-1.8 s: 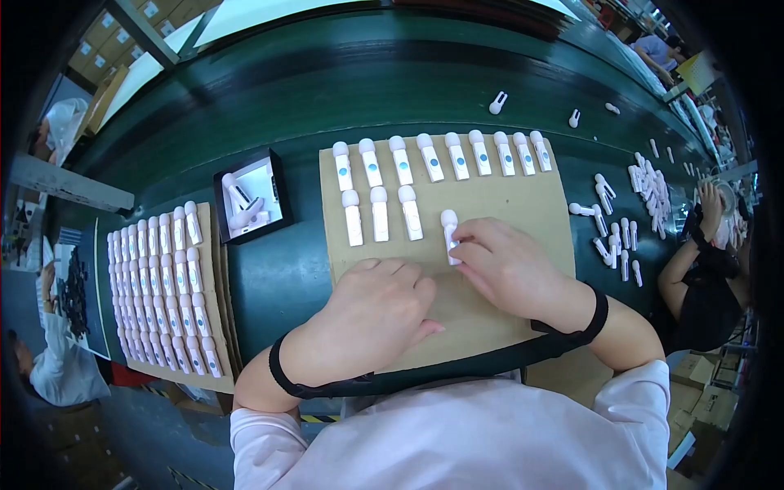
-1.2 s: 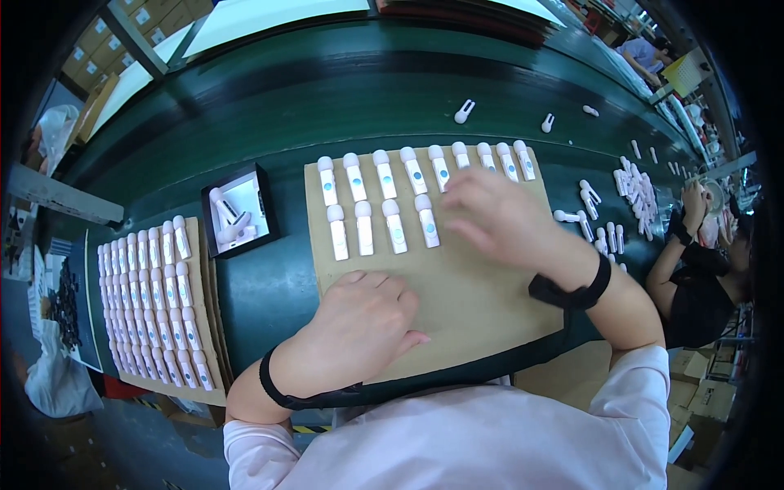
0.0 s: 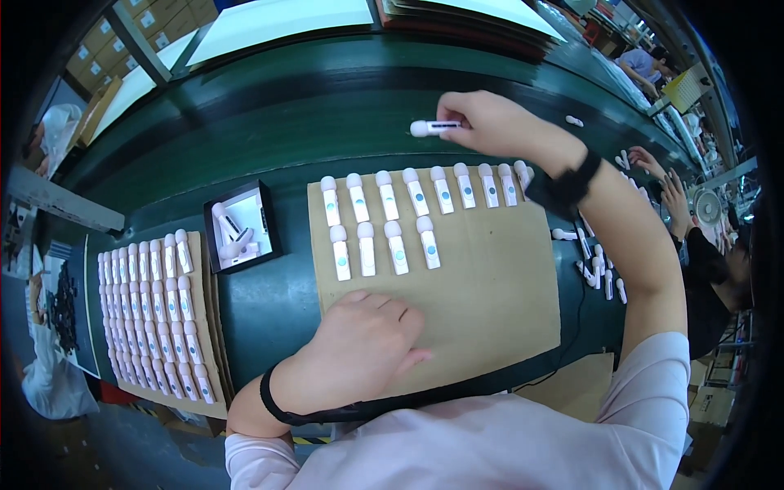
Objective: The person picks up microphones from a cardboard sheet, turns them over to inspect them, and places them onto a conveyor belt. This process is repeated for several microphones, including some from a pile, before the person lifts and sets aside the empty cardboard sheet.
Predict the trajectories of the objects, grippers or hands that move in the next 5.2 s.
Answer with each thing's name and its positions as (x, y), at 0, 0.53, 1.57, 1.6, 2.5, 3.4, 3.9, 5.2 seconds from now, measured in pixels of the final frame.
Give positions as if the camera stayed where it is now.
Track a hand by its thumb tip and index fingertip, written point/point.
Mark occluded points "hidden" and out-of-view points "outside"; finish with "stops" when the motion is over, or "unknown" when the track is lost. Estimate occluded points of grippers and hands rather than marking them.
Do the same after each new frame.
small white microphone: (436, 127) (455, 334) (467, 263) (465, 264) (457, 235) stops
small white microphone: (485, 137) (485, 137) (485, 137) (485, 137) (485, 137) (424, 127) (407, 107) (418, 383)
small white microphone: (575, 120) (575, 120) (575, 120) (575, 120) (575, 120) (515, 105) (544, 92) (502, 396)
left hand: (416, 358)/(404, 332) (430, 335)/(441, 310) (420, 358)/(419, 322) (419, 359)/(418, 324) (409, 344)/(405, 307) (414, 136)/(407, 137) (403, 122)/(390, 116) (413, 389)/(415, 368)
right hand: (449, 137)/(451, 125) (463, 349)/(467, 310) (481, 282)/(477, 271) (477, 285)/(474, 276) (559, 199)/(557, 185) (510, 110)/(507, 102) (539, 95)/(535, 87) (475, 369)/(481, 349)

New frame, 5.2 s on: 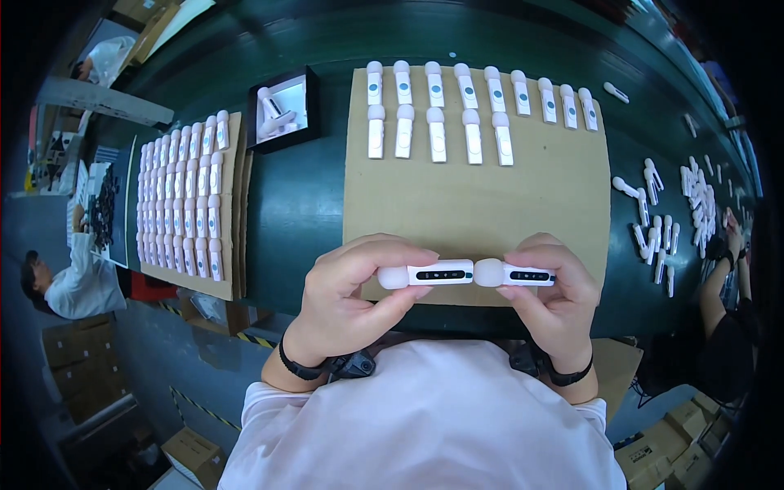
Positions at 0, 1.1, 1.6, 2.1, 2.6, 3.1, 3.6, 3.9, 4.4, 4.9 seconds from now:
small white microphone: (425, 274) (433, 269) (435, 257) (489, 264) (550, 179) (528, 152) (529, 138) stops
small white microphone: (514, 274) (524, 269) (530, 258) (523, 268) (589, 185) (557, 166) (554, 149) stops
small white microphone: (626, 187) (626, 187) (626, 187) (626, 187) (626, 187) (626, 187) (626, 187) (626, 187) (620, 189) (632, 212)
small white microphone: (616, 92) (616, 92) (616, 92) (616, 92) (616, 92) (616, 92) (616, 92) (616, 92) (616, 92) (466, 44)
left hand: (421, 288)/(427, 259) (427, 285)/(425, 258) (429, 272)/(434, 245) (474, 270)/(491, 250) (539, 193)/(550, 174) (519, 205)/(528, 192) (528, 183)/(535, 169) (496, 179)/(512, 161) (425, 26)/(417, 28) (447, 42)/(442, 34)
right hand: (499, 288)/(510, 261) (497, 287)/(508, 262) (519, 273)/(533, 244) (501, 276)/(511, 250) (588, 202)/(589, 181) (559, 202)/(562, 192) (560, 189)/(563, 176) (633, 177)/(636, 164) (627, 197)/(628, 186) (628, 221)/(638, 208)

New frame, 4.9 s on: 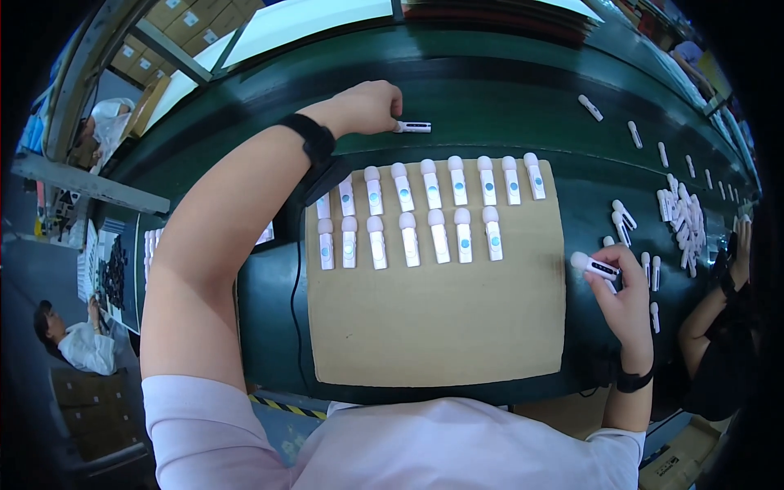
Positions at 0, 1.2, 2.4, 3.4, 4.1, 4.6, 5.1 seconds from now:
small white microphone: (595, 266) (489, 345) (475, 356) (321, 269) (242, 212) stops
small white microphone: (410, 126) (391, 362) (391, 366) (309, 347) (307, 340) (410, 340) (523, 250)
left hand: (396, 125)/(391, 115) (387, 367)/(392, 338) (391, 370)/(388, 347) (329, 354)/(319, 332) (321, 340)/(311, 319) (370, 344)/(365, 323) (367, 356)/(373, 332)
right hand: (590, 278)/(599, 263) (474, 362)/(480, 340) (459, 366)/(466, 348) (307, 304)/(302, 285) (351, 348)/(334, 317) (420, 347)/(414, 321) (530, 274)/(532, 259)

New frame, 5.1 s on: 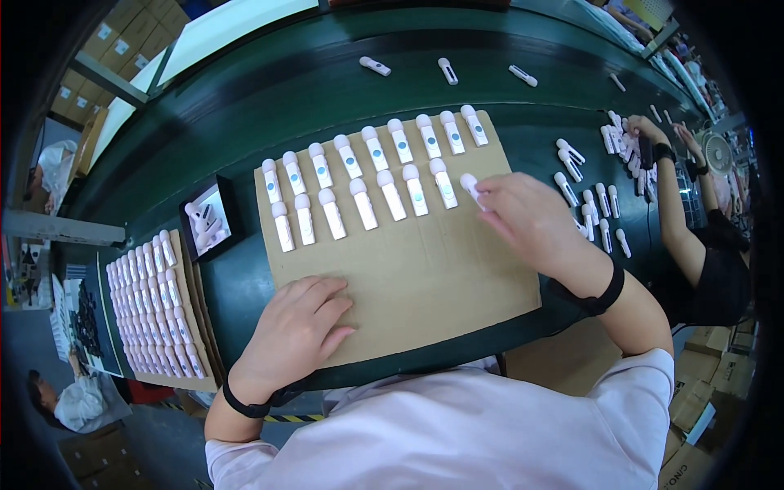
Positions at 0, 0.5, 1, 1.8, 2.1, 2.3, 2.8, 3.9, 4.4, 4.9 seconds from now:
small white microphone: (475, 192) (467, 176) stops
small white microphone: (375, 65) (375, 65) (375, 65) (314, 83) (285, 78) (252, 77) (273, 294) (357, 326) (366, 324) (370, 322)
small white microphone: (448, 71) (448, 71) (448, 71) (410, 84) (411, 66) (427, 47) (540, 265) (431, 311) stops
left hand: (345, 332)/(346, 306) (343, 335)/(348, 307) (243, 198)/(245, 178) (302, 93)/(317, 79) (274, 87)/(277, 77) (249, 88)/(244, 79) (259, 291)/(254, 272) (359, 336)/(355, 313) (369, 334)/(364, 311) (372, 334)/(369, 308)
right hand: (488, 216)/(487, 200) (480, 207)/(474, 193) (512, 119)/(504, 104) (399, 87)/(395, 82) (409, 85)/(404, 79) (416, 64)/(412, 57) (502, 287)/(495, 253) (429, 320)/(428, 296) (433, 319)/(433, 294) (435, 315)/(437, 291)

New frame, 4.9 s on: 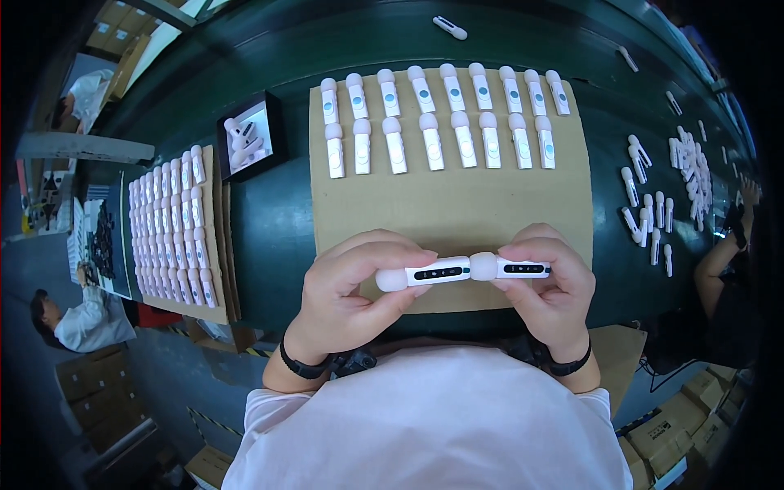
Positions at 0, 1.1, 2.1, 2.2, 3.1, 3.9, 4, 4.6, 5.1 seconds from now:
small white microphone: (424, 273) (356, 250) (347, 203) (345, 202) (337, 206) stops
small white microphone: (510, 267) (378, 266) (367, 199) stops
small white microphone: (451, 27) (451, 27) (451, 27) (451, 27) (451, 27) (274, 18) (260, 38) (342, 259) (374, 288)
small white microphone: (627, 59) (627, 59) (627, 59) (627, 59) (627, 59) (600, 44) (620, 76) (416, 314) (440, 290)
left hand: (419, 287)/(425, 257) (354, 264)/(351, 238) (347, 242)/(348, 229) (346, 243)/(347, 228) (288, 57)/(286, 43) (304, 22)/(304, 12) (295, 42)/(292, 31) (344, 273)/(341, 248) (371, 297)/(372, 269)
right hand: (492, 280)/(503, 254) (401, 277)/(390, 251) (393, 244)/(376, 226) (393, 245)/(376, 226) (580, 51)/(582, 38) (618, 69)/(610, 56) (631, 99)/(623, 81) (495, 267)/(497, 238) (455, 286)/(459, 261)

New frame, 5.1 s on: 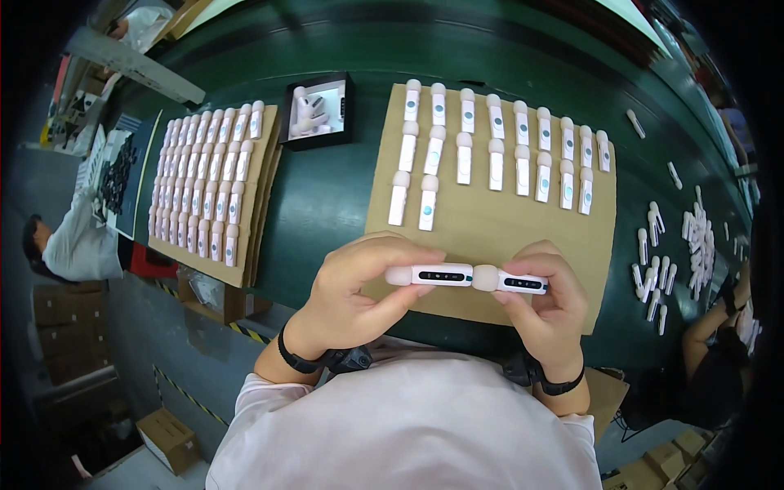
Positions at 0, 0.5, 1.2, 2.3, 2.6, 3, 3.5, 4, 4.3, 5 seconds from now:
small white microphone: (430, 276) (428, 270) (452, 274) (458, 208) (455, 197) (459, 205) stops
small white microphone: (510, 281) (507, 276) (486, 269) (489, 221) (488, 213) stops
small white microphone: (636, 124) (636, 124) (636, 124) (636, 124) (636, 124) (636, 124) (572, 67) (559, 262) (508, 298) (519, 290)
left hand: (420, 285)/(433, 257) (420, 282)/(429, 256) (436, 278)/(449, 261) (449, 266)/(459, 249) (446, 254)/(461, 238) (412, 258)/(425, 236) (363, 231)/(359, 209) (479, 294)/(485, 265) (483, 310)/(493, 284) (482, 294)/(493, 272)
right hand: (494, 292)/(507, 269) (491, 289)/(500, 267) (488, 284)/(485, 258) (497, 265)/(494, 254) (504, 254)/(503, 237) (609, 131)/(612, 126) (574, 92)/(575, 86) (566, 288)/(573, 266) (519, 319)/(531, 293) (521, 306)/(527, 285)

